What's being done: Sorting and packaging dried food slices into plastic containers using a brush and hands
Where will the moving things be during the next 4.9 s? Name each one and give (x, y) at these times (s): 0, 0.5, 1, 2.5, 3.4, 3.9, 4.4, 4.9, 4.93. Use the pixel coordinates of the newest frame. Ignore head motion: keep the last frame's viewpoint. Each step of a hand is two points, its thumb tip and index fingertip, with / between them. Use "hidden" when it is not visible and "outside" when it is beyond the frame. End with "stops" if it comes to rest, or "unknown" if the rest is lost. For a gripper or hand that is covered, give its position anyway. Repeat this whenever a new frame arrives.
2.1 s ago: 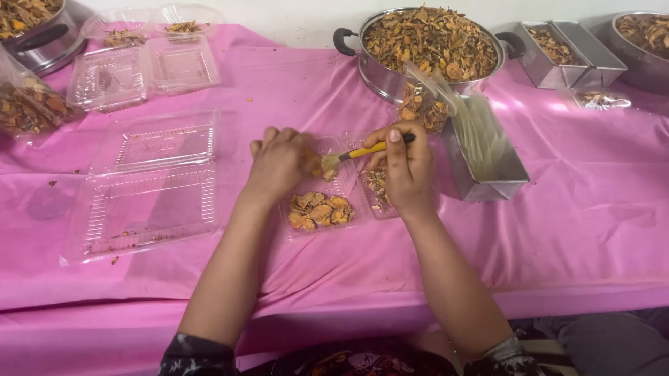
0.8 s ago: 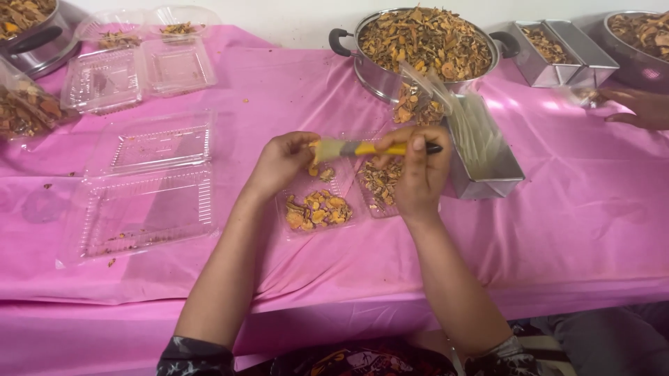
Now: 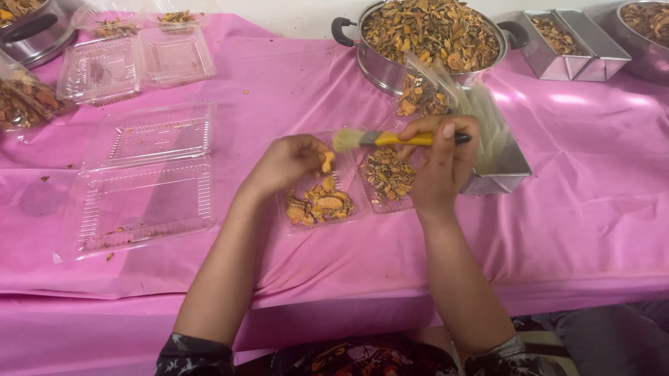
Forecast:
yellow-handled brush: (400, 138) (386, 164) (378, 163) (371, 157) (372, 154) (373, 153) (373, 155) (379, 154) (379, 154)
dried orange slice: (327, 161) (323, 147) hidden hidden hidden hidden hidden hidden hidden
dried orange slice: hidden hidden hidden hidden (316, 159) (313, 144) hidden hidden hidden
left hand: (323, 162)/(332, 154) (321, 146)/(325, 141) (308, 145)/(300, 117) (311, 154)/(304, 145) (314, 160)/(322, 154) (308, 142)/(317, 138) (310, 157)/(316, 136) (319, 190)/(315, 185) (319, 188)/(315, 185)
right hand: (455, 125)/(435, 128) (427, 140)/(409, 150) (412, 132)/(399, 144) (401, 131)/(390, 142) (417, 141)/(401, 144) (426, 145)/(409, 144) (415, 134)/(401, 141) stops

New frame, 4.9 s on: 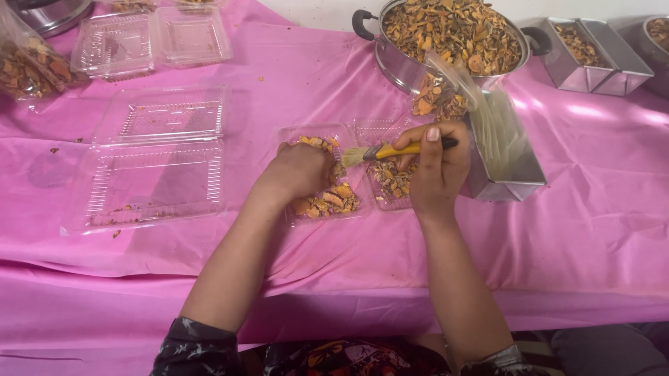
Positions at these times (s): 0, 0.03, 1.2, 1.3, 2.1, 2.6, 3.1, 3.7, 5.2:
yellow-handled brush: (397, 150) (398, 150) (394, 158) (398, 155) (384, 143) (392, 161) (397, 157) (387, 166) (381, 162)
left hand: (328, 183)/(325, 179) (329, 181)/(324, 178) (342, 176)/(332, 170) (343, 194)/(336, 186) (325, 146)/(335, 148) (326, 164)/(327, 158) (328, 175)/(331, 171) (313, 141)/(312, 138) (329, 143)/(333, 137)
right hand: (439, 128)/(420, 137) (440, 129)/(421, 137) (431, 136)/(415, 147) (435, 134)/(420, 144) (437, 152)/(418, 153) (438, 146)/(423, 156) (444, 143)/(426, 150) (422, 139)/(405, 149) (418, 147)/(402, 154)

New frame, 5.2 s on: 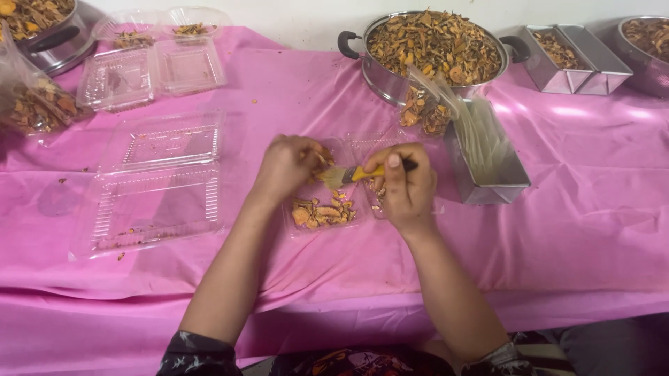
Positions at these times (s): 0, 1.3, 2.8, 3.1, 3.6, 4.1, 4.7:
yellow-handled brush: (367, 171) (370, 183) (370, 185) (382, 170) (386, 171) (371, 171) (384, 171)
left hand: (321, 156)/(325, 150) (325, 158)/(332, 162) (323, 141)/(328, 138) (307, 162)/(308, 153) (332, 195)/(331, 193) (326, 166)/(331, 168) (341, 196)/(336, 182)
right hand: (399, 155)/(386, 163) (392, 158)/(380, 169) (393, 155)/(379, 172) (420, 149)/(403, 159) (424, 150)/(407, 159) (400, 168)/(388, 172) (413, 149)/(397, 164)

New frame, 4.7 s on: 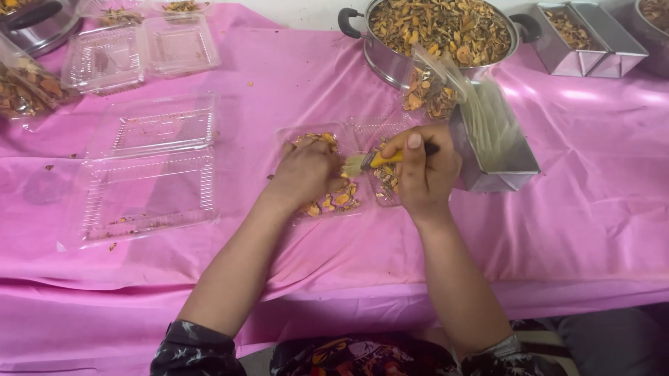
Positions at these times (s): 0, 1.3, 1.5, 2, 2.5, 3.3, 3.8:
yellow-handled brush: (389, 157) (383, 154) (382, 156) (369, 116) (383, 123) (402, 122) (378, 138)
left hand: (343, 184)/(337, 169) (316, 192)/(311, 181) (307, 197)/(306, 193) (330, 155)/(331, 144) (323, 145)/(323, 133) (338, 198)/(337, 192) (312, 146)/(313, 138)
right hand: (421, 133)/(403, 149) (406, 131)/(388, 147) (408, 129)/(386, 144) (401, 100)/(381, 111) (427, 86)/(405, 99) (425, 90)/(412, 105) (420, 116)/(401, 124)

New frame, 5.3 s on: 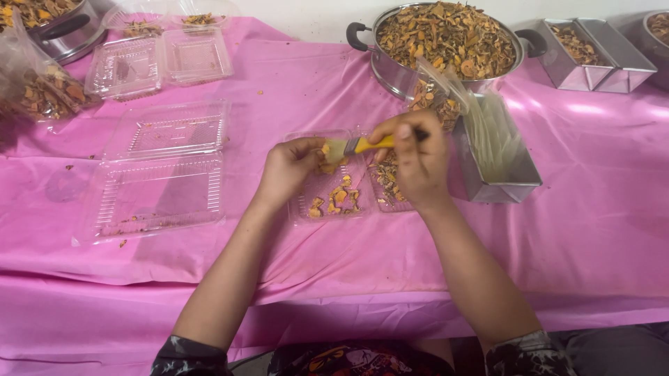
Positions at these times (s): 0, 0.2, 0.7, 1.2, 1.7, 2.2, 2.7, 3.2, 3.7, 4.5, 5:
yellow-handled brush: (373, 143) (380, 147) (391, 141) (381, 135) (377, 144) (396, 134) (374, 152) (381, 148) (386, 148) (377, 158) (388, 147)
left hand: (326, 156)/(332, 143) (330, 154)/(335, 145) (342, 206)/(342, 197) (333, 149)/(341, 154) (322, 134)/(323, 130) (349, 203)/(348, 196) (329, 138)/(333, 137) (322, 145)/(327, 129) (338, 209)/(338, 205) (319, 129)/(324, 129) (326, 217)/(326, 190)
right hand: (406, 123)/(389, 133) (399, 115)/(389, 130) (408, 107)/(400, 122) (417, 113)/(399, 123) (408, 115)/(393, 127) (427, 105)/(413, 117) (411, 123)/(395, 137) (411, 113)/(396, 127) (403, 114)/(392, 136) (394, 125)/(385, 142) (415, 114)/(399, 130)

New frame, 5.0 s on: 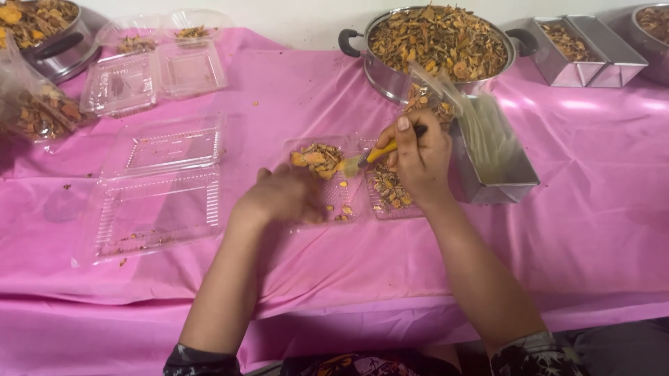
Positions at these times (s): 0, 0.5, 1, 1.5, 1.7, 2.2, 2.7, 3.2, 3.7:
yellow-handled brush: (383, 150) (381, 149) (360, 154) (395, 140) (395, 139) (394, 141) (371, 155) (406, 132) (400, 137)
dried orange slice: hidden (323, 190) (315, 149) hidden hidden hidden hidden hidden hidden
left hand: (324, 222)/(324, 195) (323, 192)/(329, 187) (319, 155)/(320, 147) (348, 168)/(345, 156) (349, 219)/(348, 191) (348, 199)/(356, 196) (330, 161)/(331, 149) (324, 153)/(321, 145) (342, 176)/(342, 177)
right hand: (407, 116)/(393, 133) (408, 118)/(390, 136) (380, 133)/(373, 146) (425, 109)/(408, 124) (425, 106)/(410, 121) (428, 112)/(410, 125) (398, 132)/(384, 145) (444, 104)/(424, 116) (432, 106)/(415, 121)

